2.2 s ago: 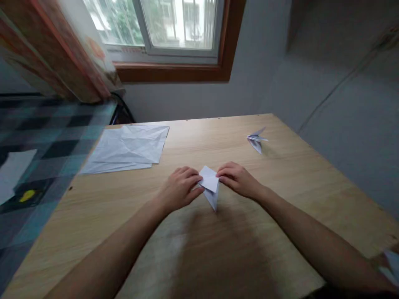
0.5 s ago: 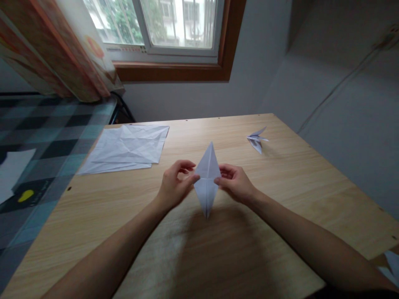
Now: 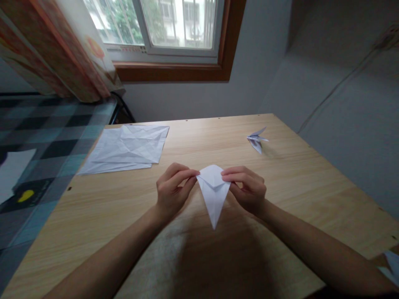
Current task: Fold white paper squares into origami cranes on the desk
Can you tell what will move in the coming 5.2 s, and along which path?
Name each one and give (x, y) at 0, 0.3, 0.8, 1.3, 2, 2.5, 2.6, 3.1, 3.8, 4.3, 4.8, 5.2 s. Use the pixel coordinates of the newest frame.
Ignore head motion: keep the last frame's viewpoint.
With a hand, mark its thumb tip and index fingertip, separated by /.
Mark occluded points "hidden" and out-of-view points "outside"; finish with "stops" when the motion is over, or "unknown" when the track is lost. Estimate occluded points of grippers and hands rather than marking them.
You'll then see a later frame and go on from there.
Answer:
partly folded white origami paper: (213, 188) (209, 182) (208, 182) (207, 181) (208, 181) (208, 181) (208, 181) (203, 181) (206, 180) stops
left hand: (194, 174)/(199, 175) (196, 179)/(200, 180) (203, 183)/(200, 182) (201, 183)/(199, 172) (203, 185)/(197, 181) (210, 198)/(202, 182) (206, 193)/(202, 181) (192, 174)/(193, 175) (207, 196)/(201, 189) (201, 184)/(205, 184) (204, 190)/(208, 187) (204, 190)/(206, 187)
right hand: (227, 180)/(223, 183) (223, 180)/(214, 183) (214, 179)/(216, 171) (215, 178)/(215, 170) (221, 178)/(215, 180) (221, 181)/(215, 183) (221, 181)/(215, 182) (211, 194)/(208, 192) (209, 189)/(211, 189) (213, 182)/(208, 180) (211, 183)/(205, 171) (211, 184)/(207, 180)

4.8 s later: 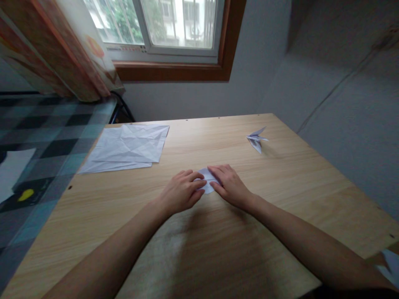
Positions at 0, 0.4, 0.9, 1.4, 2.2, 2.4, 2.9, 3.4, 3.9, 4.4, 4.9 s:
partly folded white origami paper: (207, 180) (207, 180) (207, 182) (209, 182) (208, 182) (209, 182) (209, 181) (208, 179) (208, 179) (214, 185) (210, 182)
left hand: (204, 190)/(207, 186) (204, 189)/(206, 186) (208, 196)/(206, 187) (208, 200)/(206, 188) (208, 201)/(207, 184) (207, 198)/(206, 184) (205, 187)/(206, 186) (206, 188)/(206, 187) (205, 188)/(207, 179) (203, 189)/(210, 180) (207, 194)/(207, 188)
right hand: (211, 182)/(205, 170) (211, 183)/(207, 180) (210, 194)/(208, 183) (219, 190)/(223, 195) (218, 184)/(215, 187) (220, 182)/(216, 184) (217, 189)/(220, 192) (212, 192)/(209, 192) (214, 181)/(209, 181) (222, 180)/(223, 188) (210, 198)/(212, 189)

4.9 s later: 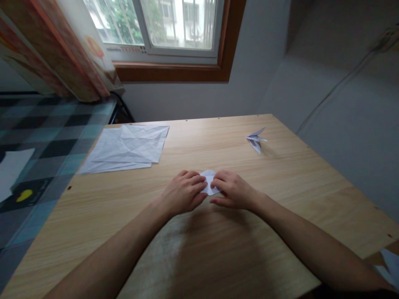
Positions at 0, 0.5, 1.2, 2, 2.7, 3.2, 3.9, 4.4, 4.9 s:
left hand: (206, 194)/(207, 188) (204, 187)/(201, 189) (203, 190)/(210, 187) (206, 191)/(209, 187) (202, 184)/(203, 183) (204, 183)/(196, 175) (206, 179)/(195, 173) (205, 178)/(195, 169) (204, 178)/(198, 176)
right hand: (210, 199)/(212, 189) (213, 183)/(216, 187) (213, 183)/(209, 170) (212, 186)/(206, 180) (212, 183)/(213, 184) (210, 181)/(208, 179) (208, 178)/(215, 173) (209, 178)/(213, 172) (208, 179)/(212, 178)

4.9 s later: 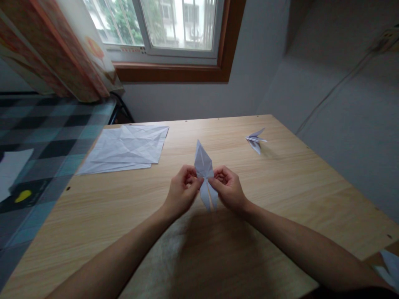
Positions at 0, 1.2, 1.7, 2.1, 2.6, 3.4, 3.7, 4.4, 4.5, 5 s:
left hand: (203, 179)/(198, 177) (200, 183)/(198, 180) (202, 179)/(199, 166) (199, 180)/(206, 181) (201, 177)/(195, 169) (203, 176)/(198, 175) (205, 179)/(200, 179) (207, 182)/(203, 179) stops
right hand: (207, 179)/(212, 179) (211, 188)/(212, 191) (211, 180)/(214, 173) (212, 178)/(213, 172) (210, 179)/(212, 172) (209, 179)/(212, 178) (210, 179)/(212, 180) (208, 179)/(213, 180) (207, 180)/(211, 181) (207, 185)/(204, 182)

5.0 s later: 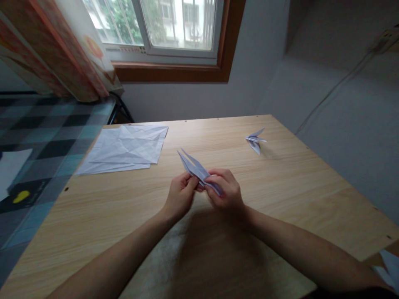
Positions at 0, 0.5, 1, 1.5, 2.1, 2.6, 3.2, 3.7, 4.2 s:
partly folded white origami paper: (199, 174) (196, 172) (196, 173) (199, 181) (192, 177) (192, 177) (188, 175) (189, 176) (192, 179)
left hand: (201, 174)/(203, 181) (204, 179)/(205, 177) (207, 183)/(205, 181) (202, 179)/(201, 179) (191, 168)/(186, 170) (198, 176)/(193, 175) (191, 171)/(187, 173) (193, 171)/(189, 175) (192, 169)/(190, 179)
right hand: (207, 185)/(203, 183) (208, 186)/(203, 181) (209, 184)/(201, 180) (203, 183)/(206, 179) (198, 196)/(203, 174) (197, 202)/(196, 172) (195, 205)/(195, 175) (197, 194)/(196, 182) (195, 199)/(203, 200)

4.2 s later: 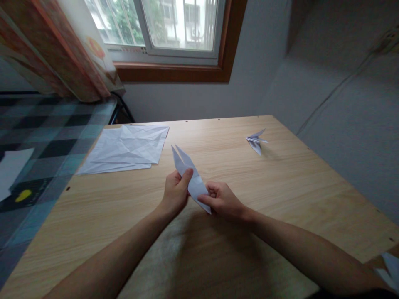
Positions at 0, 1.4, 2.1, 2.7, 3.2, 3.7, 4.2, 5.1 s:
partly folded white origami paper: (193, 179) (202, 184) (205, 181) (206, 183) (209, 182) (201, 182) (204, 172) (208, 172)
left hand: (193, 169)/(191, 179) (200, 176)/(195, 173) (198, 180)/(200, 175) (203, 181)/(193, 180) (208, 183)/(209, 183) (199, 178)/(198, 175) (204, 184)/(205, 183) (208, 185)/(203, 187)
right hand: (196, 199)/(204, 200) (208, 181)/(209, 169) (207, 185)/(205, 181) (206, 183)/(211, 173) (206, 184)/(211, 180) (211, 182)/(201, 179) (206, 185)/(209, 184) (208, 184)/(213, 186)

